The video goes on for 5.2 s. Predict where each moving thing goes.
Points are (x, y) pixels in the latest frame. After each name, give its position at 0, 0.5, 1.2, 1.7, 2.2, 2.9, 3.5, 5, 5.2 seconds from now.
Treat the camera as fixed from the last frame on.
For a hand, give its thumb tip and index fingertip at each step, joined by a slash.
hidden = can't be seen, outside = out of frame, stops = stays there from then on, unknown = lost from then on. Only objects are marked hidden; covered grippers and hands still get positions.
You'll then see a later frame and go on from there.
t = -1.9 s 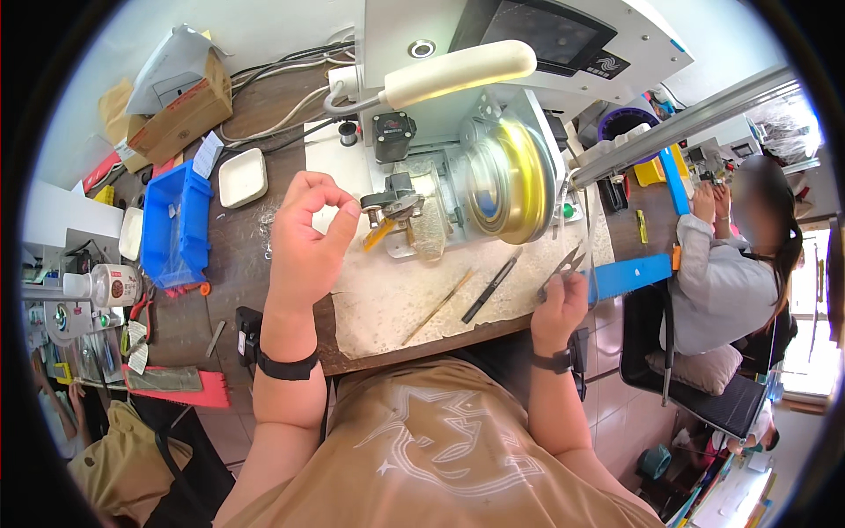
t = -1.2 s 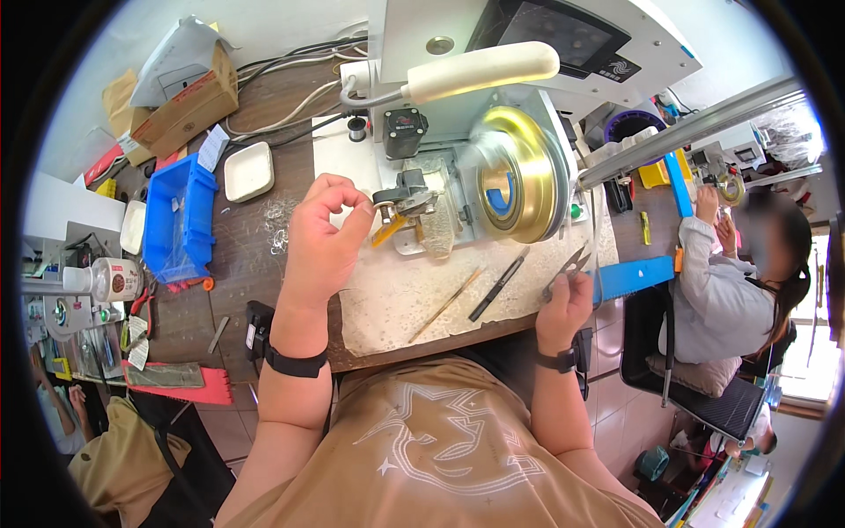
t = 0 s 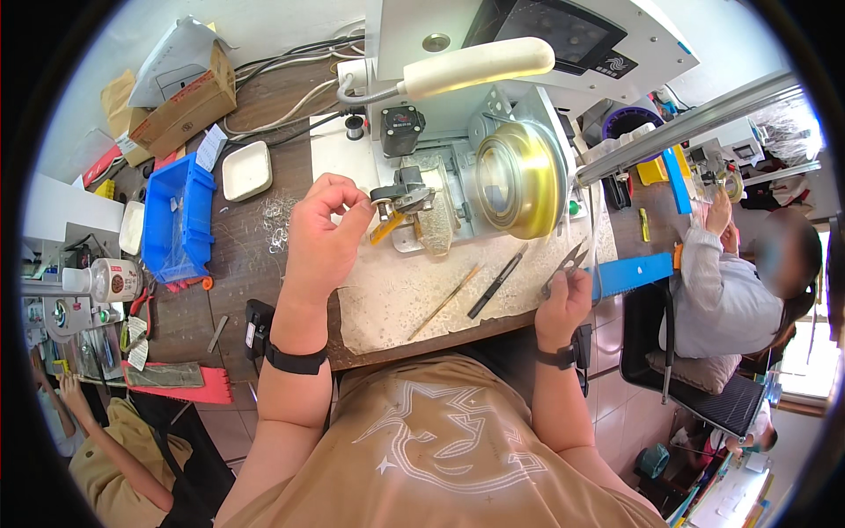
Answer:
metal thread snips: (568, 267) (568, 265) (566, 266) (570, 284) (520, 326) (460, 242) (455, 228) (530, 269) (555, 263)
right hand: (559, 274)/(561, 273) (559, 274)/(561, 273) (559, 273)/(561, 273) (559, 295)/(564, 297) (523, 337)/(519, 329) (446, 259)/(465, 222) (442, 246)/(466, 209) (522, 277)/(533, 258) (553, 267)/(565, 253)

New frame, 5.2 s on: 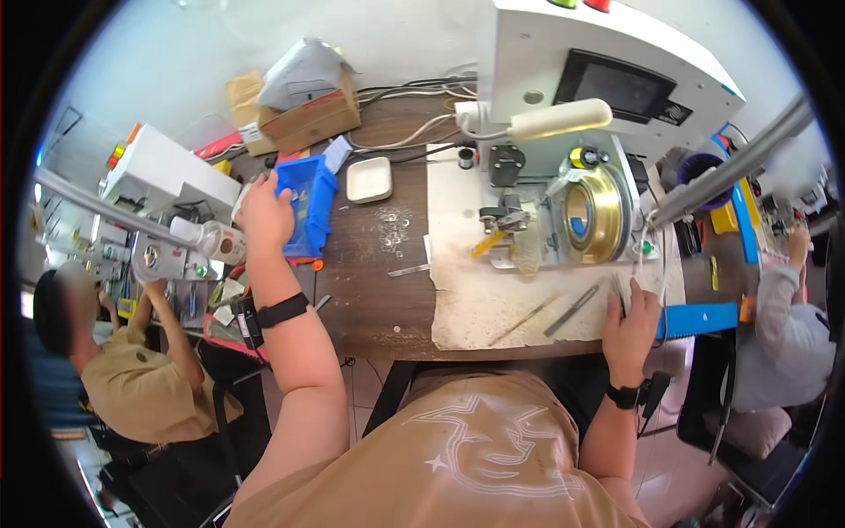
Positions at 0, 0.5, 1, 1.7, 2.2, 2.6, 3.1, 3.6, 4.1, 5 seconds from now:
small white glue bottle with needle tip: hidden hidden hidden hidden hidden hidden (753, 258) (617, 300) (617, 299) (737, 284)
small fishing hook with thin line: hidden hidden (515, 216) (520, 205) (537, 265) (537, 263) (538, 260) (539, 257) (534, 255) (528, 253)
left hand: (282, 194)/(270, 174) (442, 212)/(443, 208) (474, 225)/(463, 239) (513, 212)/(506, 205) (515, 263)/(517, 261) (519, 268)/(523, 262) (519, 271)/(526, 266) (528, 274)/(530, 266) (529, 273)/(530, 265) (510, 269)/(515, 267)
right hand: (618, 297)/(630, 285) (508, 243)/(512, 229) (523, 210)/(516, 215) (525, 205)/(518, 212) (558, 270)/(551, 274) (707, 195)/(715, 196) (768, 268)/(757, 265) (615, 321)/(632, 288) (618, 321)/(633, 291) (748, 290)/(740, 289)

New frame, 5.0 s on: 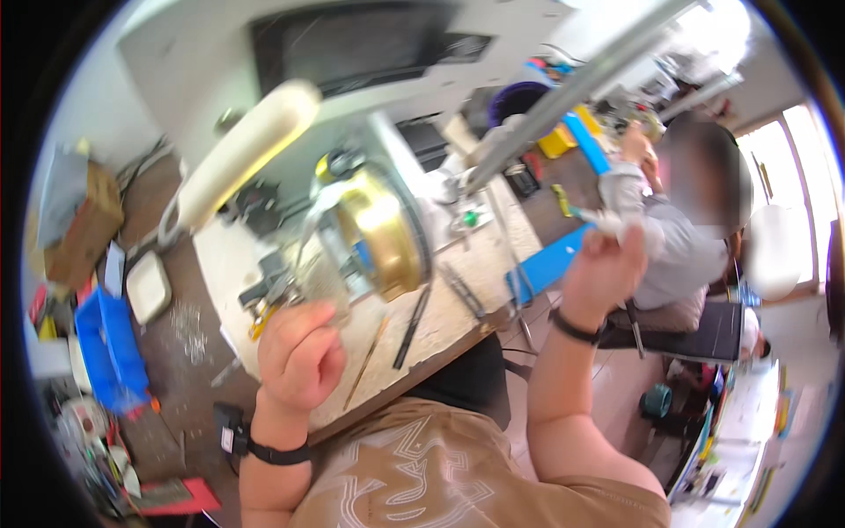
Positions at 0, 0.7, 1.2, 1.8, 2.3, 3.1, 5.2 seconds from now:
black utility knife: (412, 326) (412, 326) (412, 326) (423, 301) (494, 358) (393, 352) (434, 345)
small fishing hook with thin line: (338, 314) hidden hidden hidden (352, 315) (356, 323) (314, 241)
left hand: (330, 331)/(332, 333) (306, 318)/(307, 316) (298, 318)/(293, 309) (322, 326)/(319, 323) (341, 323)/(343, 324) (348, 333)/(345, 328) (318, 252)/(308, 244)
right hand: (637, 230)/(626, 232) (519, 125)/(525, 128) (532, 166)/(540, 164) (422, 353)/(424, 343) (485, 375)/(494, 342) (398, 400)/(411, 337) (435, 226)/(437, 218)

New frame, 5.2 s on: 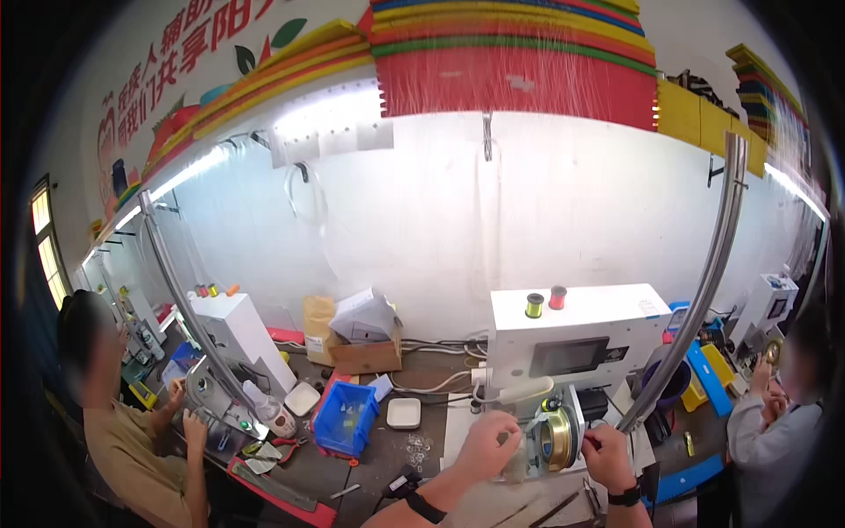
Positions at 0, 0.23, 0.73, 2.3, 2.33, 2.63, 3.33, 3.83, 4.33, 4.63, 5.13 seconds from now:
small fishing hook with thin line: (519, 432) (519, 423) (527, 439) (570, 474) (572, 476) (574, 483) (630, 427) (665, 409) (737, 190) (723, 181) hidden
left hand: (520, 436)/(516, 431) (518, 429)/(515, 422) (527, 443)/(524, 437) (554, 471)/(561, 474) (555, 471)/(563, 475) (564, 481)/(571, 482) (519, 472)/(518, 470) (534, 495)/(535, 492) (473, 523)/(475, 520) (471, 517)/(475, 514) (473, 501)/(471, 496)
right hand: (582, 442)/(585, 438) (607, 423)/(609, 422) (594, 464)/(599, 459) (578, 480)/(581, 472) (579, 481)/(582, 473) (579, 488)/(581, 482) (635, 427)/(627, 431) (665, 412)/(660, 418) (741, 195)/(734, 194) (725, 186)/(719, 188) (786, 212)/(787, 212)

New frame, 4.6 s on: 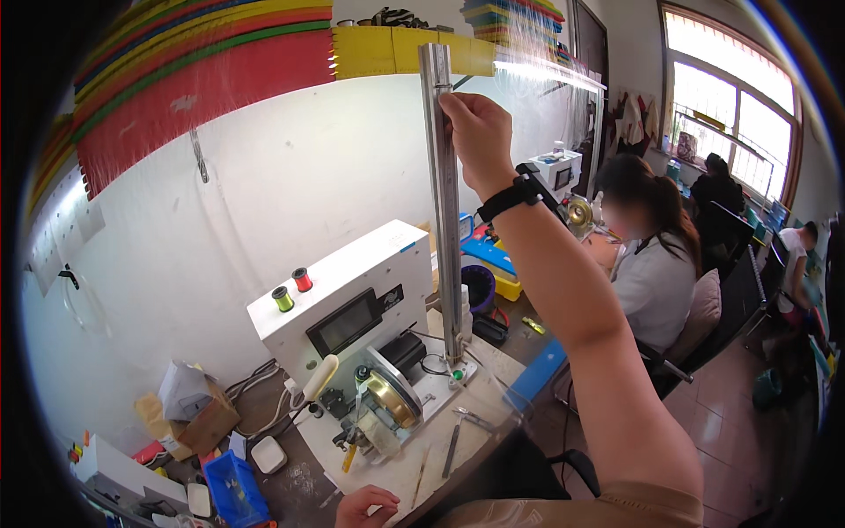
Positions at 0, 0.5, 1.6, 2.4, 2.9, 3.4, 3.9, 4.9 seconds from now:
small fishing hook with thin line: (441, 95) hidden (430, 482) (435, 484) (441, 494) (457, 424) (513, 398) (558, 374)
left hand: (395, 510)/(393, 506) (377, 499)/(370, 497) (420, 480)/(418, 483) (428, 492)/(425, 488) (432, 491)/(429, 493) (378, 485)/(369, 472) (435, 445)/(429, 439) (553, 387)/(542, 365)
right hand: (444, 98)/(439, 104) (524, 92)/(526, 92) (443, 481)/(441, 477) (466, 481)/(445, 476) (449, 493)/(450, 490) (464, 412)/(466, 415) (626, 310)/(622, 312) (561, 372)/(559, 374)

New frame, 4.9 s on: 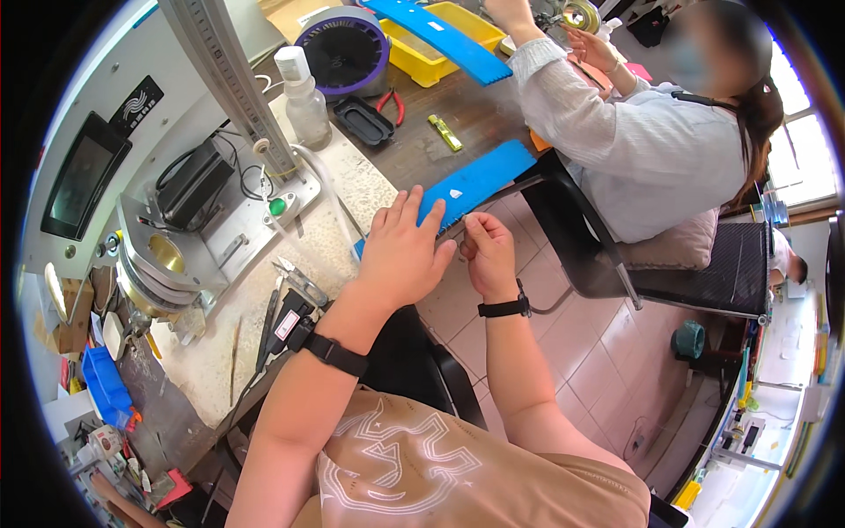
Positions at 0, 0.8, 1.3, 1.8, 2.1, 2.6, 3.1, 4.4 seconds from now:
left hand: (446, 245)/(439, 202) (453, 252)/(455, 210) (447, 257)/(437, 205) (403, 332)/(390, 272) (225, 413)/(215, 408) (162, 385)/(159, 379) (161, 382)/(161, 376) (154, 392)/(154, 390)
right hand: (471, 218)/(466, 220) (465, 221)/(462, 223) (485, 210)/(478, 219) (524, 199)/(518, 210) (325, 347)/(330, 336) (192, 408)/(168, 386) (181, 394)/(165, 381) (156, 384)/(162, 382)

